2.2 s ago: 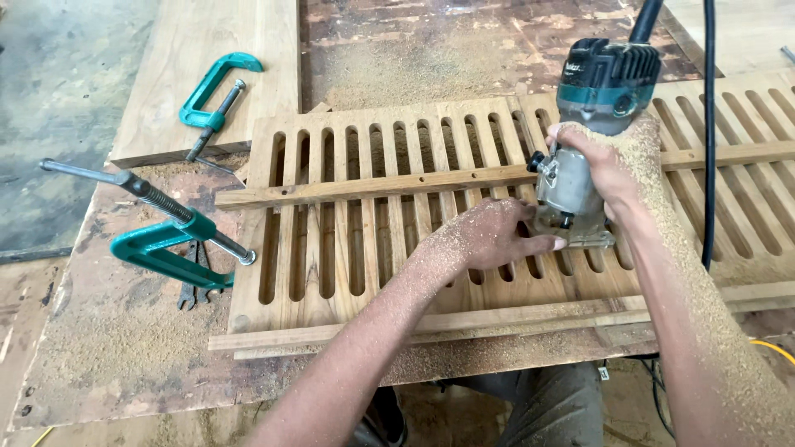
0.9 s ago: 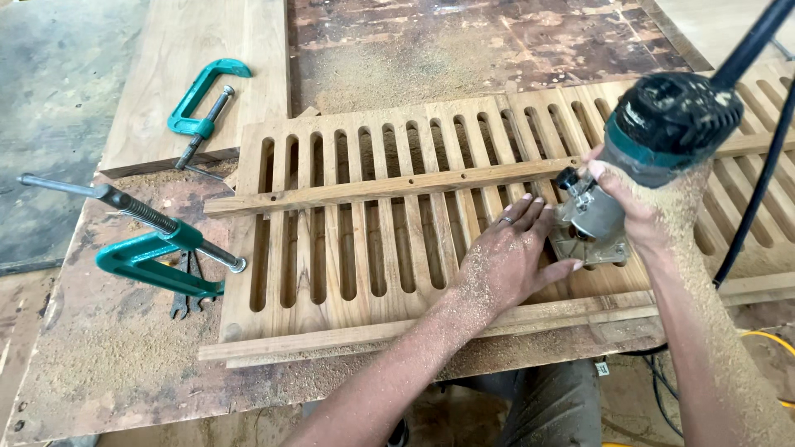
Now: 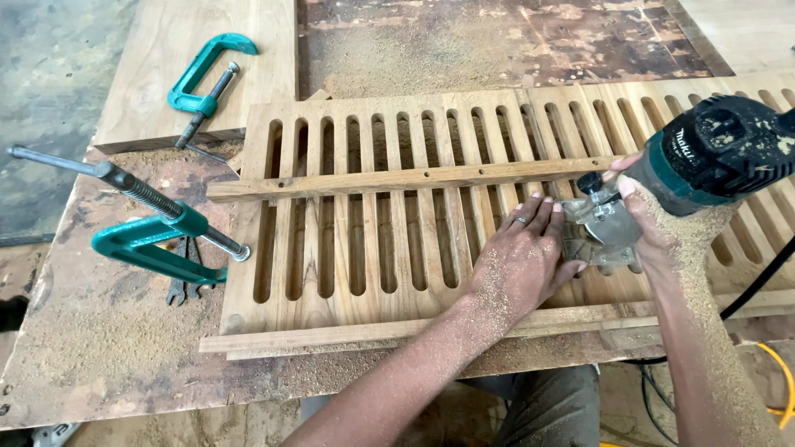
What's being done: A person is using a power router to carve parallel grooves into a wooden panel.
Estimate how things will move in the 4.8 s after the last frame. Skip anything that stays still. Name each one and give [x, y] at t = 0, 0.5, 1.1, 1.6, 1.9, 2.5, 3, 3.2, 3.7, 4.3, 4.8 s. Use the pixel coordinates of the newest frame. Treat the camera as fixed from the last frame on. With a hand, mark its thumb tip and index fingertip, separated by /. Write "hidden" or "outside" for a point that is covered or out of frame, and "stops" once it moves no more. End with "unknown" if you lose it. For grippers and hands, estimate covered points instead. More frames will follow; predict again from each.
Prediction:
teal and black Makita trim router: [671, 180] [663, 164] [657, 152] [656, 149] [658, 149] [669, 157] [681, 188] [683, 198] [685, 213] [674, 179] [682, 191]
left hand: [583, 264]/[559, 206] [571, 260]/[557, 209] [567, 258]/[556, 209] [555, 238]/[555, 202] [537, 247]/[557, 202] [570, 235]/[562, 207] [572, 267]/[569, 232] [576, 280]/[574, 244] [602, 304]/[610, 288] [596, 331]/[601, 289] [644, 349]/[652, 292]
right hand: [616, 182]/[628, 170] [618, 173]/[617, 159] [612, 155]/[614, 150] [612, 151]/[626, 133] [618, 160]/[623, 130] [617, 159]/[642, 136] [626, 192]/[634, 179] [630, 205]/[637, 188] [635, 216]/[639, 204] [623, 192]/[624, 176] [628, 194]/[633, 181]

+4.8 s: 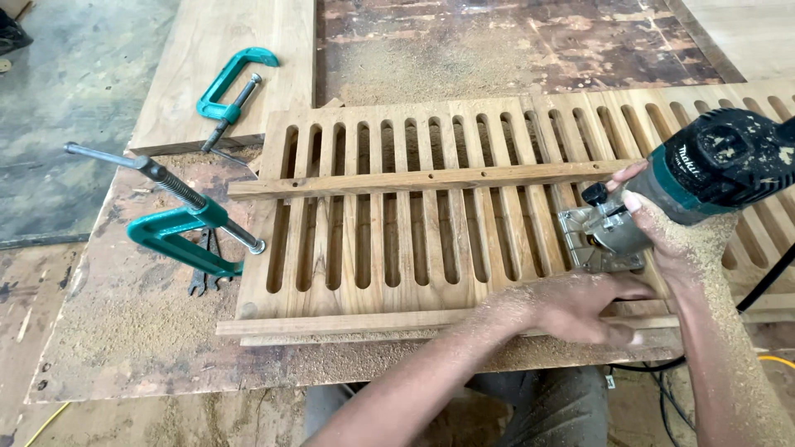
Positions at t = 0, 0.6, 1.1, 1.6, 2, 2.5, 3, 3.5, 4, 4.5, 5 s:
teal and black Makita trim router: [673, 189] [677, 202] [682, 216] [687, 224] [688, 224] [684, 224] [681, 209] [670, 184] [659, 164] [655, 155] [653, 151]
left hand: [637, 342]/[649, 289] [592, 324]/[563, 212] [588, 333]/[572, 225] [581, 333]/[571, 231] [585, 334]/[572, 226] [589, 338]/[568, 228] [589, 336]/[562, 220] [592, 334]/[558, 217] stops
right hand: [622, 192]/[627, 180] [626, 211]/[629, 193] [631, 221]/[633, 207] [633, 228]/[636, 212] [637, 234]/[650, 204] [631, 233]/[637, 206] [627, 216]/[633, 200] [620, 192]/[629, 177] [614, 175]/[623, 153] [609, 164]/[616, 150] [608, 160]/[612, 148]

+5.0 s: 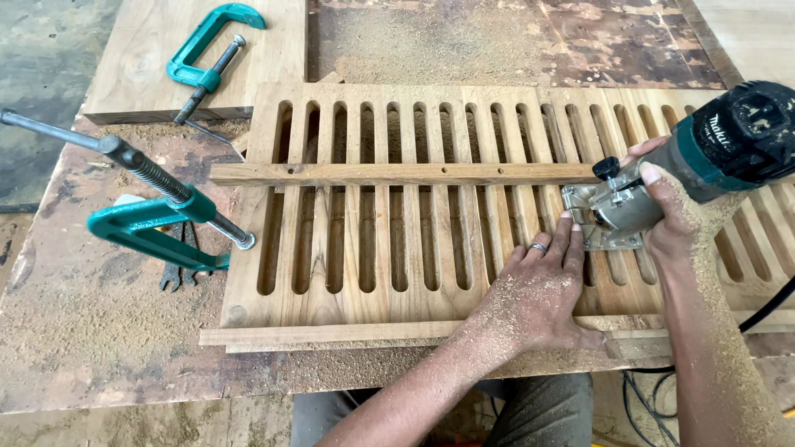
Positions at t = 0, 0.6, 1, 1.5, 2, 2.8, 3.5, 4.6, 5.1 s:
teal and black Makita trim router: [692, 161] [688, 157] [687, 155] [697, 165] [714, 214] [717, 228] [722, 232] [715, 241] [691, 196]
left hand: [610, 350]/[578, 226] [608, 350]/[576, 228] [609, 348]/[577, 227] [618, 347]/[586, 229] [608, 378]/[600, 277] [684, 383]/[679, 316] [390, 384]/[372, 327] unknown
right hand: [642, 167]/[644, 154] [642, 161]/[645, 151] [642, 156]/[639, 150] [649, 164]/[661, 149] [664, 230]/[687, 190] [663, 230]/[672, 207] [673, 257]/[680, 209] [642, 264]/[670, 214] [611, 216]/[629, 185]

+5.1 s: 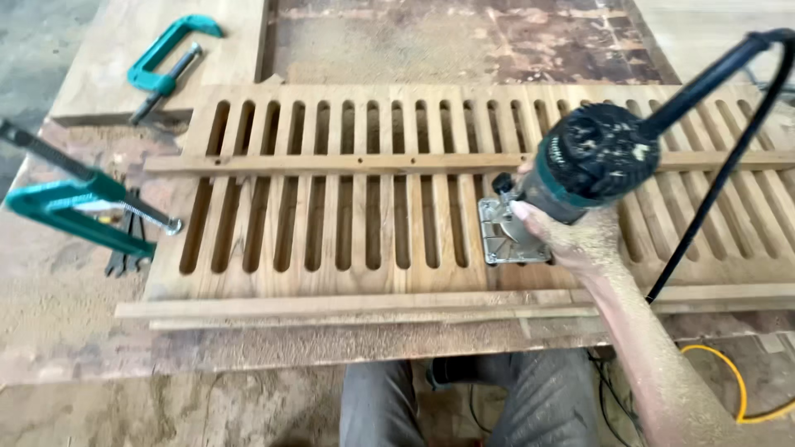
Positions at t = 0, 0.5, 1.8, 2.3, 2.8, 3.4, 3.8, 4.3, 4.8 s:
teal and black Makita trim router: [566, 181] [553, 147] [568, 179] [572, 193] [547, 132] [565, 128] [569, 128] [573, 128] [572, 138]
right hand: [501, 202]/[516, 173] [496, 167]/[508, 143] [509, 188]/[516, 159] [509, 206]/[524, 183] [494, 129]/[495, 130] [525, 123]/[516, 127] [529, 118]/[519, 123] [535, 117]/[523, 125] [545, 131]/[536, 130]

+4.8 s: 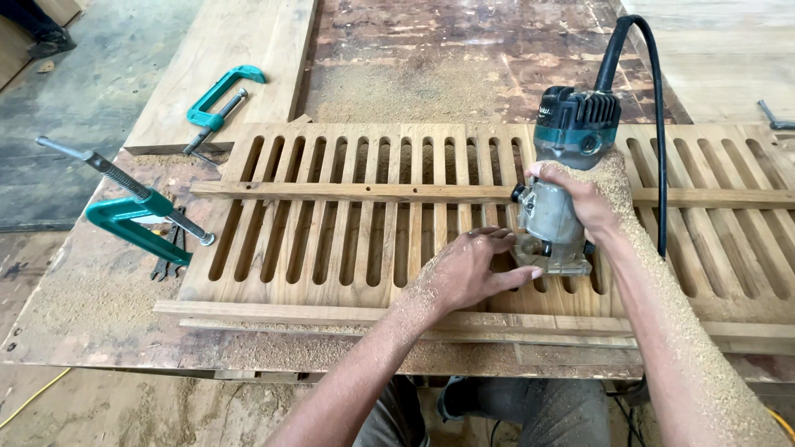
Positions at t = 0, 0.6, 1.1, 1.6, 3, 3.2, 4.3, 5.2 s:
teal and black Makita trim router: [566, 174] [577, 201] [579, 211] [576, 206] [574, 187] [574, 185] [576, 181] [587, 230]
left hand: [538, 276]/[514, 244] [532, 294]/[515, 246] [522, 294]/[514, 242] [523, 289]/[506, 235] [523, 261]/[506, 218] [522, 260]/[506, 216] [523, 259]/[510, 213] [523, 297]/[515, 252]
right hand: [539, 167]/[534, 166] [528, 205]/[538, 187] [537, 218]/[546, 205] [538, 214]/[546, 201] [543, 190]/[558, 165] [545, 187]/[547, 178] [534, 191]/[550, 164] [545, 240]/[563, 206]

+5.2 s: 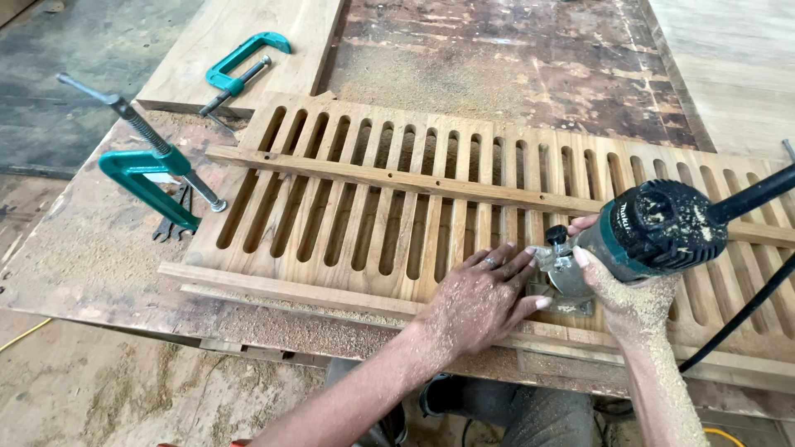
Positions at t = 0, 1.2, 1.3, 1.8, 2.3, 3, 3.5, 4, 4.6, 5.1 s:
teal and black Makita trim router: [621, 243] [621, 228] [622, 227] [622, 227] [619, 232] [628, 255] [628, 265] [625, 266] [622, 267] [626, 253]
left hand: [544, 303]/[538, 257] [564, 344]/[570, 324] [598, 363]/[600, 321] [529, 330]/[506, 318] [530, 343]/[511, 289] [557, 351]/[547, 247] [552, 349]/[547, 257] [555, 350]/[544, 258] [544, 349]/[538, 261] [547, 353]/[531, 252]
right hand: [576, 248]/[599, 216] [567, 229]/[579, 207] [576, 231]/[588, 208] [576, 231]/[592, 208] [567, 231]/[577, 212] [557, 251]/[591, 222] [562, 256]/[594, 230] [562, 268]/[589, 235] [567, 274]/[584, 249] [566, 258]/[600, 230]

